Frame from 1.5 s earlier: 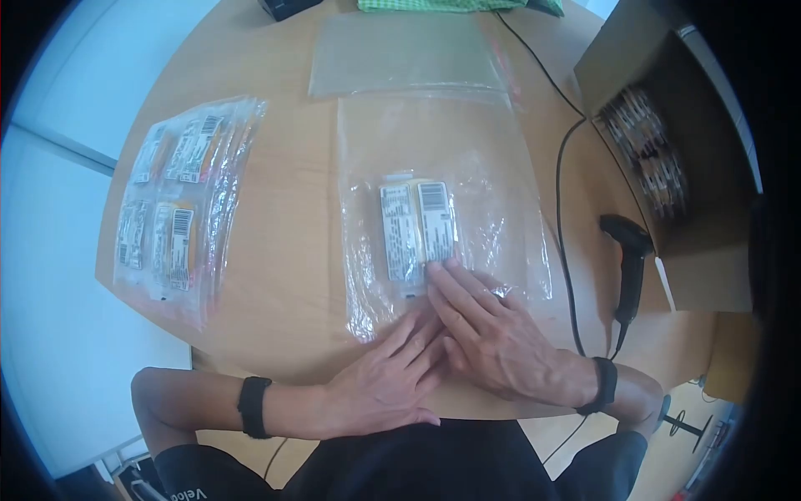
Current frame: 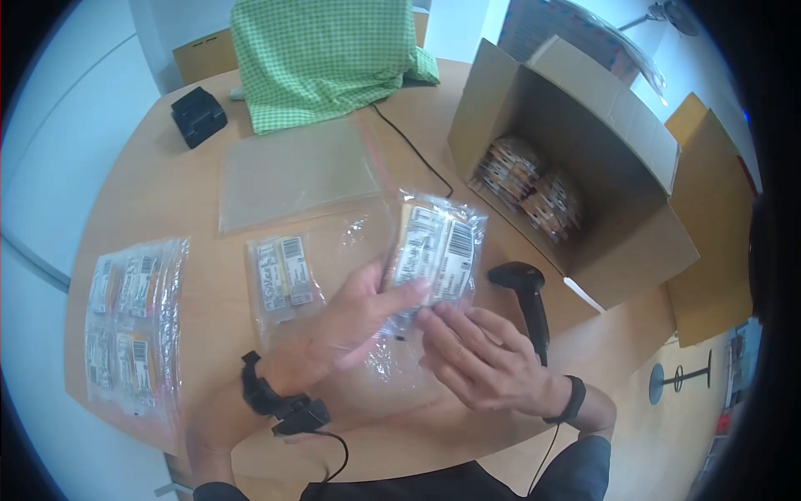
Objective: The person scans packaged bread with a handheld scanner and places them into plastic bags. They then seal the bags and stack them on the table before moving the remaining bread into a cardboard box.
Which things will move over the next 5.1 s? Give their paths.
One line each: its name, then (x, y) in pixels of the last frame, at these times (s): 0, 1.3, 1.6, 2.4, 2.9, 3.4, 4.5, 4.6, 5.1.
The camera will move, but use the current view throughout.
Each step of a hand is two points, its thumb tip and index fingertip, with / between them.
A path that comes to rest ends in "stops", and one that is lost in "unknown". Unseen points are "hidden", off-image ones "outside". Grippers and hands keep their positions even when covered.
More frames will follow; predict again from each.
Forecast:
clear plastic bag with red strip: (344, 301) (344, 301) (344, 301) (358, 325) (347, 319) stops
wrapped bread with barcode label: (436, 254) (370, 249) (372, 274) (394, 467) (384, 341) (362, 248) stops
wrapped bread with barcode label: hidden hidden hidden hidden hidden hidden (539, 232) (492, 274) (409, 269)
left hand: (419, 267)/(431, 256) (353, 243)/(370, 238) (360, 282)/(375, 285) (359, 392)/(363, 384) (366, 455)/(363, 419) (362, 473)/(360, 433) (428, 287)/(454, 301) (438, 273)/(465, 278) (407, 263)/(413, 252)
right hand: (448, 350)/(452, 336) (512, 294)/(524, 257) (526, 303)/(554, 256) (431, 488)/(414, 487) (406, 436)/(392, 408) (372, 396)/(368, 348) (558, 254)/(557, 228) (513, 321)/(508, 296) (529, 287)/(541, 258)

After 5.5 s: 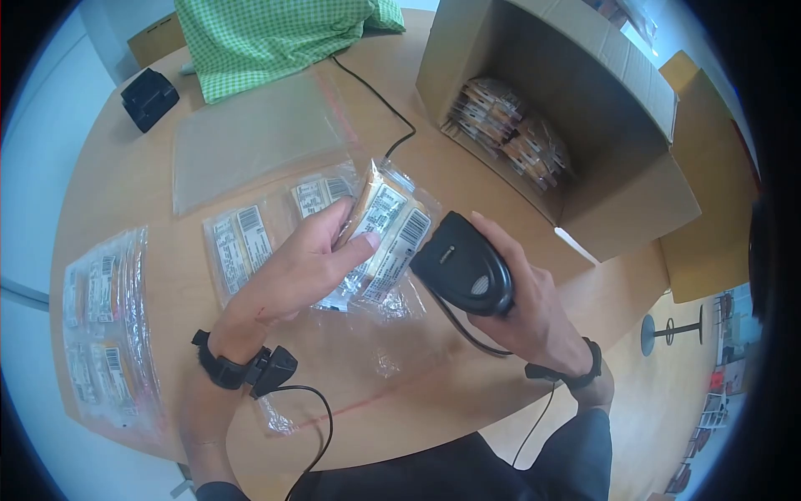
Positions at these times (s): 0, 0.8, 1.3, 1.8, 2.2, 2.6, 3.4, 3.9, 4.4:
black handheld barcode scanner: (473, 273) (519, 241) (520, 242) (520, 242) (520, 242) (520, 242) (520, 242) (509, 247) (468, 272)
clear plastic bag with red strip: (323, 294) (323, 294) (323, 294) (304, 301) (301, 294) (323, 294) stops
wrapped bread with barcode label: (386, 238) (356, 237) (405, 377) (332, 379) (288, 339) (307, 363) stops
wrapped bread with barcode label: hidden hidden hidden hidden hidden hidden (403, 258) (369, 245) (374, 251)
left hand: (378, 232)/(384, 218) (319, 201)/(344, 205) (376, 410)/(364, 346) (311, 401)/(317, 381) (319, 400)/(323, 382) (351, 415)/(352, 355) (392, 252)/(397, 220) (364, 243)/(369, 220) (373, 254)/(379, 223)
right hand: (471, 304)/(481, 214) (505, 242)/(518, 214) (479, 374)/(469, 352) (398, 403)/(369, 382) (377, 421)/(344, 379) (492, 188)/(495, 170) (489, 331)/(498, 319) (506, 267)/(515, 199) (472, 303)/(475, 214)

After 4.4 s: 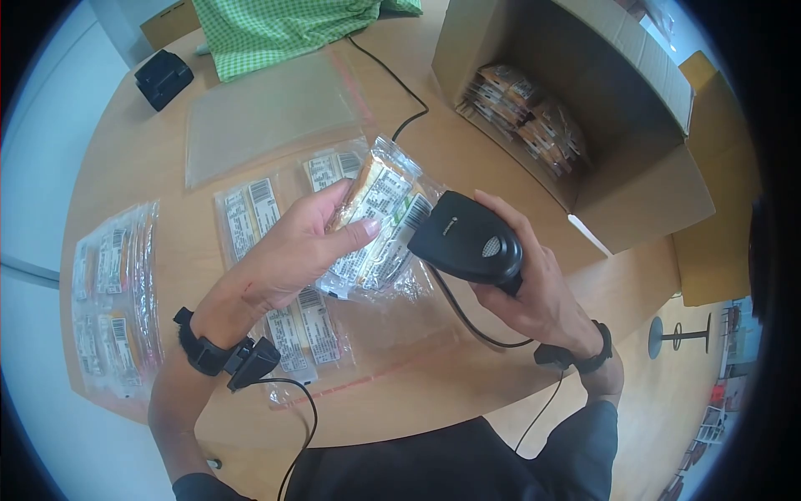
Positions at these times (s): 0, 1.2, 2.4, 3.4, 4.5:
black handheld barcode scanner: (476, 248) (536, 227) stops
clear plastic bag with red strip: (332, 269) (327, 269) (324, 268) (308, 258) (258, 279)
wrapped bread with barcode label: (334, 178) (334, 178) (334, 178) (338, 184) (321, 209)
wrapped bread with barcode label: (302, 331) (302, 331) (302, 331) (270, 318) (180, 322)
wrapped bread with barcode label: (382, 223) (420, 439) (381, 284) (381, 287) (279, 346)
left hand: (380, 224)/(389, 196) (366, 365)/(365, 338) (338, 398)/(339, 341) (265, 362)/(258, 366) (194, 356)/(217, 354)
right hand: (479, 281)/(485, 189) (453, 441)/(437, 441) (430, 360)/(401, 336) (428, 318)/(435, 316) (305, 162)/(317, 159)

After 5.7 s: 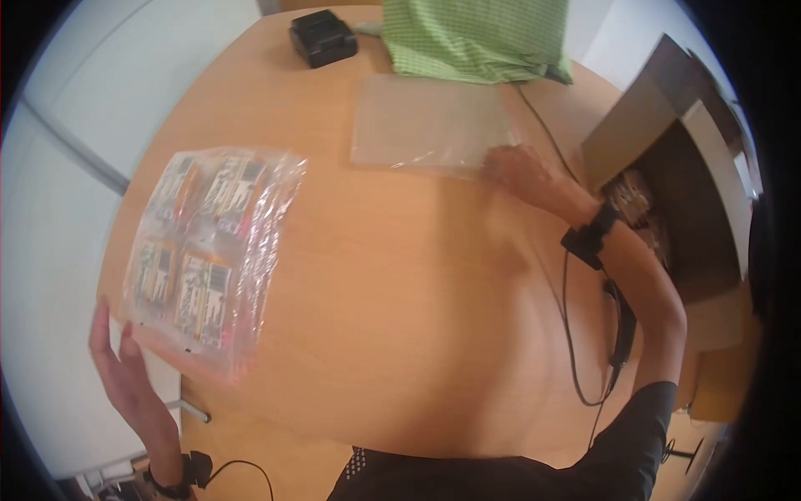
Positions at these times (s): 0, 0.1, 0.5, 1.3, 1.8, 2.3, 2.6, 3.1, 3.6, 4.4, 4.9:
black handheld barcode scanner: (622, 319) (622, 319) (622, 319) (622, 319) (622, 319) (629, 309) (599, 301) (624, 299) (626, 307) stops
clear plastic bag with red strip: (432, 125) (436, 127) (460, 169) (478, 294) (468, 298) (468, 298) (468, 298) (468, 298) (468, 298) (470, 296) (498, 294)
wrapped bread with barcode label: hidden hidden hidden hidden (594, 271) (545, 247) (549, 256) (533, 246) (551, 312) (539, 428) (468, 336)
left hand: (128, 341)/(110, 308) (203, 347)/(194, 303) (443, 194)/(421, 161) (498, 342)/(510, 279) (600, 274)/(594, 255) (555, 244)/(553, 225) (559, 254)/(557, 237) (547, 237)/(542, 235) (559, 311)/(556, 302) (475, 360)/(476, 353) (478, 359)/(480, 351)
right hand: (492, 160)/(498, 158) (505, 168)/(507, 163) (458, 251)/(445, 215) (665, 273)/(668, 268) (600, 357)/(610, 343) (620, 326)/(646, 280) (593, 330)/(626, 264) (613, 314)/(636, 274) (569, 352)/(602, 302) (539, 449)/(540, 447) (488, 412)/(471, 382)

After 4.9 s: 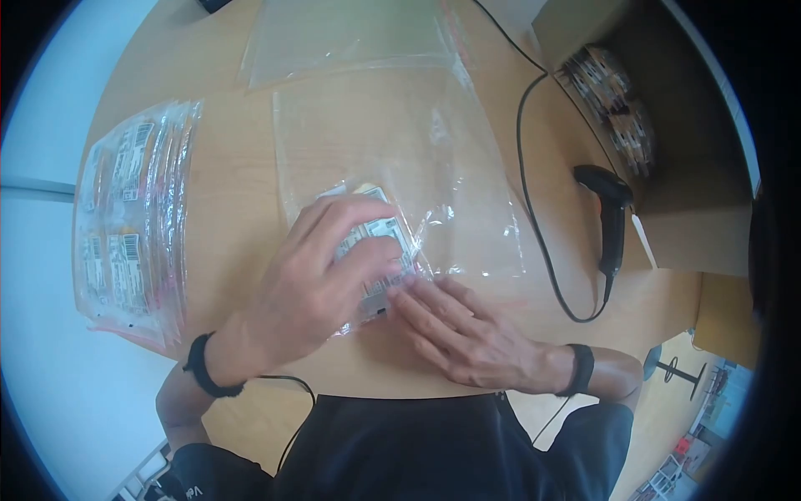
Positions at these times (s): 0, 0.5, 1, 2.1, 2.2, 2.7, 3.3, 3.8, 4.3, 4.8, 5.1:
black handheld barcode scanner: (612, 210) (612, 210) (612, 210) (612, 210) (612, 210) (609, 201) (581, 193) (609, 209) stops
clear plastic bag with red strip: (394, 188) (369, 182) (424, 162) (424, 162) (424, 162) (424, 162) (424, 162) (424, 162) (398, 196) (404, 193) (391, 180)
wrapped bread with barcode label: (372, 250) (330, 182) (318, 126) stops
wrapped bread with barcode label: hidden hidden hidden (607, 78) (573, 121) (499, 124) (503, 135) (457, 149) (551, 280) (458, 243) (442, 180)
left hand: (389, 280)/(386, 270) (410, 383)/(400, 334) (422, 378)/(433, 329) (493, 103)/(526, 143) (510, 108)/(537, 133) (477, 125)/(476, 119) (487, 136)/(481, 132) (432, 134)/(446, 147) (446, 278)/(444, 241) (408, 276)/(408, 263) (403, 364)/(399, 318)
right hand: (436, 345)/(402, 309) (396, 297)/(366, 247) (393, 367)/(385, 338) (622, 127)/(623, 88) (587, 199)/(589, 151) (598, 210)/(613, 172) (571, 224)/(593, 139) (596, 214)/(619, 181) (543, 310)/(556, 274) (466, 335)/(448, 301) (433, 320)/(436, 271)

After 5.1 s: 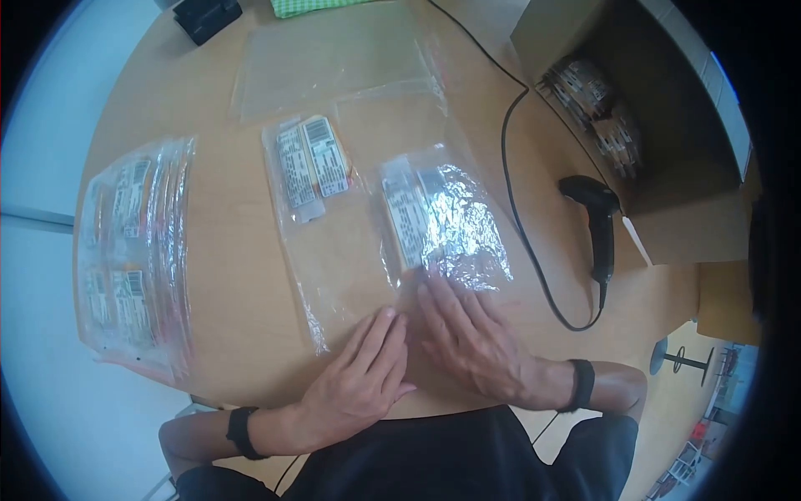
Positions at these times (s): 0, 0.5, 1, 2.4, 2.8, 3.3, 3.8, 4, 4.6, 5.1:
black handheld barcode scanner: (598, 219) (598, 219) (598, 219) (553, 206) (564, 208) (592, 216) stops
clear plastic bag with red strip: (382, 213) (408, 205) (408, 205) (408, 205) (408, 205) (408, 205) (378, 223) (377, 221) (373, 210) (388, 206)
wrapped bread with barcode label: (428, 213) (413, 136) stops
wrapped bread with barcode label: hidden hidden (618, 129) (463, 165) (456, 165) (421, 179) (471, 393) (434, 391) (348, 261) (348, 267)
left hand: (406, 384)/(399, 341) (397, 389)/(398, 347) (424, 406)/(433, 367) (455, 159)/(455, 160) (455, 161)/(453, 159) (413, 175)/(429, 179) (379, 323)/(373, 301) (375, 313)/(373, 303) (374, 324)/(376, 308) (373, 341)/(392, 289)
right hand: (432, 341)/(432, 294) (450, 366)/(449, 343) (628, 143)/(632, 137) (550, 240)/(566, 154) (557, 232)/(579, 158) (556, 263)/(595, 184) (510, 401)/(504, 396) (471, 392)/(453, 380) (415, 339)/(390, 307) (592, 138)/(598, 118)

